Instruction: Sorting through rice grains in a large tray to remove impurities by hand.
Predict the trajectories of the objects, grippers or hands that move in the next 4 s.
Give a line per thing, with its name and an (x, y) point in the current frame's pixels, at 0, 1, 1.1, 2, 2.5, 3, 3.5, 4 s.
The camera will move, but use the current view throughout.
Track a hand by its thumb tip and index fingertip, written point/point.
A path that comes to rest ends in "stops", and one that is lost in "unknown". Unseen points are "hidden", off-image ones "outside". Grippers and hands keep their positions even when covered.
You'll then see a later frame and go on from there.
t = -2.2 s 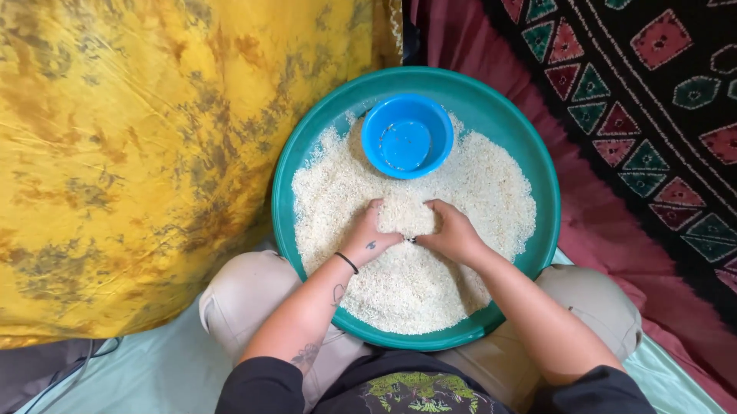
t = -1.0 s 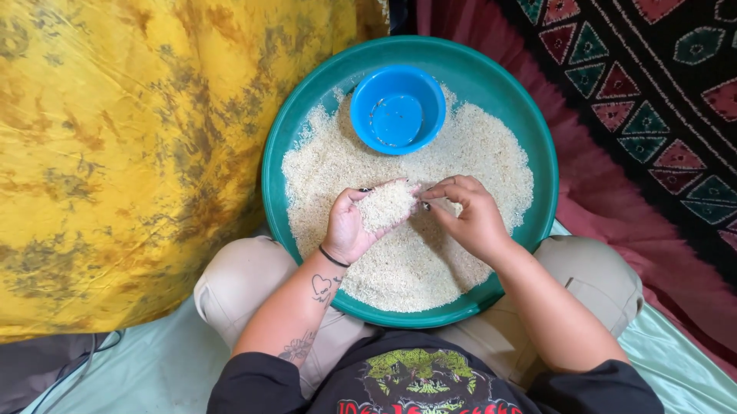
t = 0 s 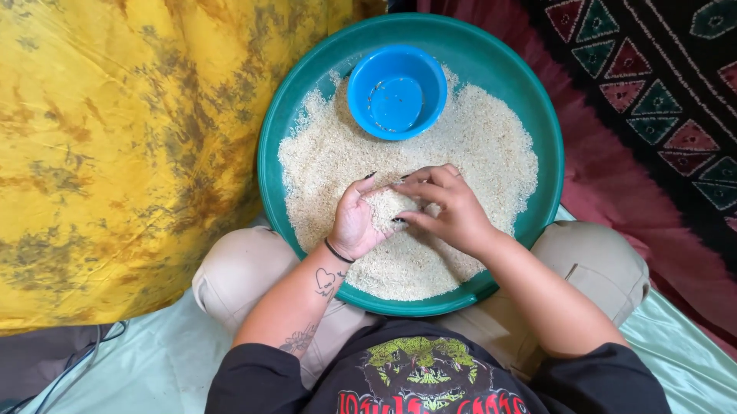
left hand: (366, 181)/(405, 180) (353, 168)/(410, 185) (348, 166)/(413, 179) (329, 167)/(408, 171) (365, 173)/(397, 170) (396, 202)/(388, 186) (402, 198)/(361, 162) (392, 238)/(369, 195)
right hand: (398, 214)/(397, 190) (418, 201)/(407, 189) (428, 195)/(416, 179) (396, 229)/(395, 220) (404, 218)/(405, 217) (427, 222)/(432, 219) (441, 106)/(441, 100) (404, 243)/(435, 193)

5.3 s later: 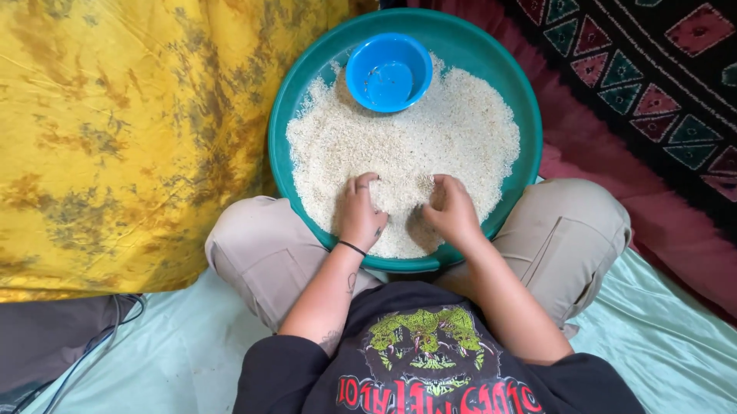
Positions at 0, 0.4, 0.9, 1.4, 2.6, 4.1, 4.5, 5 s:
handful of white rice: hidden hidden (418, 152) (382, 159) (410, 163) (391, 169) stops
left hand: (380, 214)/(375, 177) (370, 170)/(368, 154) (369, 159)/(373, 145) (369, 147)/(384, 136) (358, 144)/(398, 160) (335, 145)/(400, 145) stops
right hand: (426, 208)/(435, 182) (407, 160)/(402, 151) (438, 138)/(420, 129) (443, 149)/(434, 124) (444, 139)/(406, 135) (422, 149)/(417, 148) (426, 149)/(427, 124) (408, 156)/(405, 155)

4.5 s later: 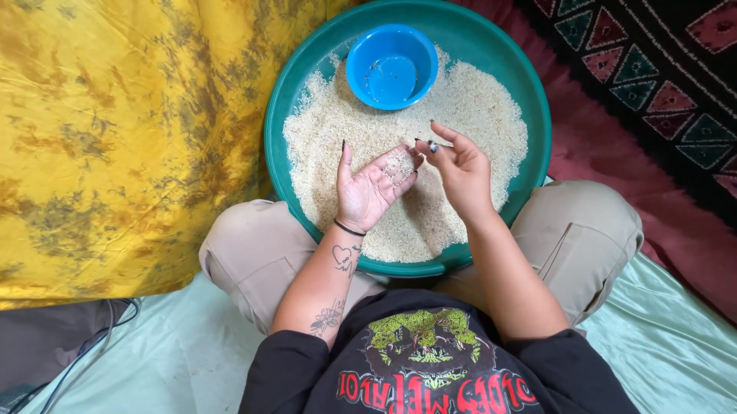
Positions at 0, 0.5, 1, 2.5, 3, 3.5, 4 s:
handful of white rice: hidden hidden hidden hidden (400, 165) (402, 164) (383, 165)
left hand: (338, 143)/(408, 143) (342, 146)/(408, 147) (344, 148)/(402, 148) (409, 199)/(368, 152) (390, 186)/(380, 158) (355, 145)/(381, 136) (354, 141)/(395, 133)
right hand: (433, 150)/(434, 124) (415, 156)/(411, 156) (446, 141)/(422, 136) (447, 48)/(430, 42) (411, 189)/(415, 161) (450, 136)/(427, 140) (432, 155)/(428, 166)

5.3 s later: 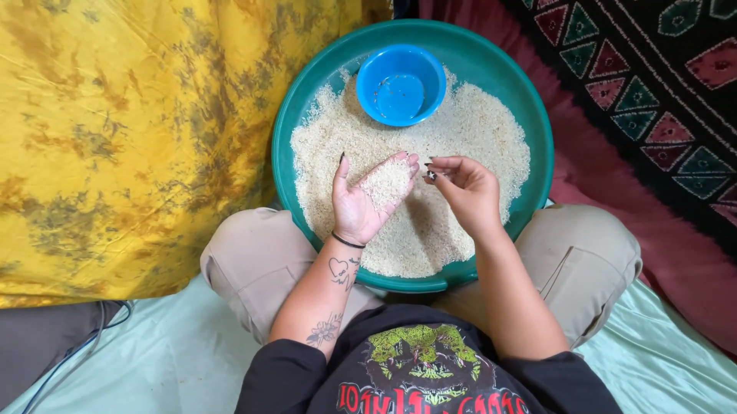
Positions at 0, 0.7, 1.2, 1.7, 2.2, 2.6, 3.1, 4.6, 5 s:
handful of white rice: hidden hidden hidden hidden (402, 173) (411, 168) (392, 172) (389, 181) (387, 185)
left hand: (339, 155)/(401, 151) (334, 156)/(400, 151) (381, 167)/(393, 164) (417, 210)/(377, 176) (400, 201)/(383, 171) (384, 188)/(378, 185) (377, 174)/(401, 146) (368, 174)/(401, 147) (370, 170)/(407, 150)
right hand: (431, 178)/(435, 159) (380, 220)/(379, 213) (405, 198)/(404, 194) (436, 129)/(434, 116) (411, 193)/(414, 174) (453, 184)/(448, 161) (454, 182)/(441, 148) (425, 177)/(416, 167) (403, 188)/(401, 180)

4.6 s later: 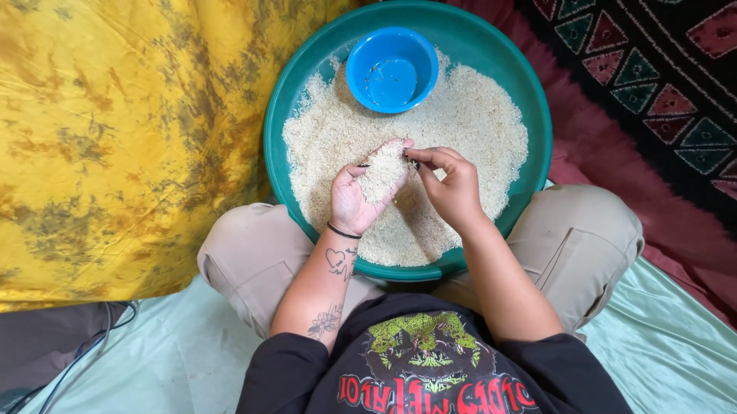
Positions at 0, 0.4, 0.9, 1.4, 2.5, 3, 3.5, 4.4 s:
left hand: (361, 166)/(394, 137) (363, 161)/(399, 139) (358, 155)/(403, 151) (333, 149)/(405, 147) (387, 178)/(377, 165) (366, 159)/(369, 156) (380, 166)/(383, 138) (390, 172)/(377, 162)
right hand: (419, 166)/(409, 156) (397, 178)/(394, 170) (385, 192)/(383, 171) (420, 168)/(414, 152) (446, 168)/(436, 156) (461, 136)/(432, 130) (438, 162)/(429, 132) (403, 178)/(404, 163)

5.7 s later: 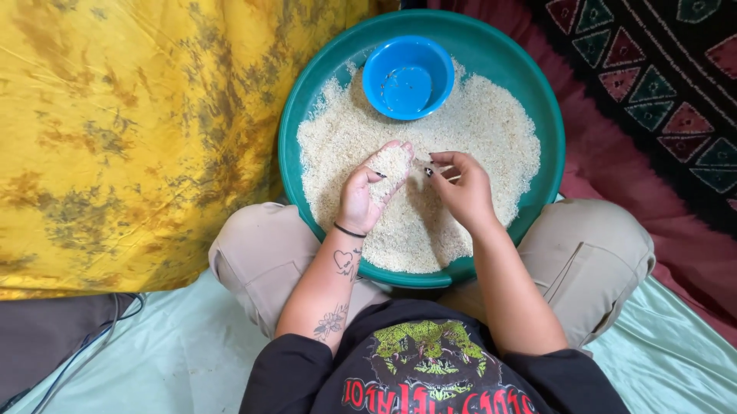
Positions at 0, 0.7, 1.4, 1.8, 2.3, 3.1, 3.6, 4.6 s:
handful of white rice: hidden hidden hidden hidden (408, 181) (416, 174) (440, 178) (409, 189)
left hand: (379, 177)/(395, 140) (409, 190)/(420, 143) (397, 176)/(390, 128) (416, 198)/(394, 169) (407, 196)/(393, 172) (375, 169)/(396, 149) (394, 166)/(403, 162) (362, 161)/(417, 157)
right hand: (431, 176)/(433, 159) (428, 170)/(417, 175) (411, 183)/(411, 179) (439, 164)/(426, 157) (420, 205)/(428, 180) (470, 159)/(438, 143) (462, 161)/(433, 149) (424, 185)/(420, 178)

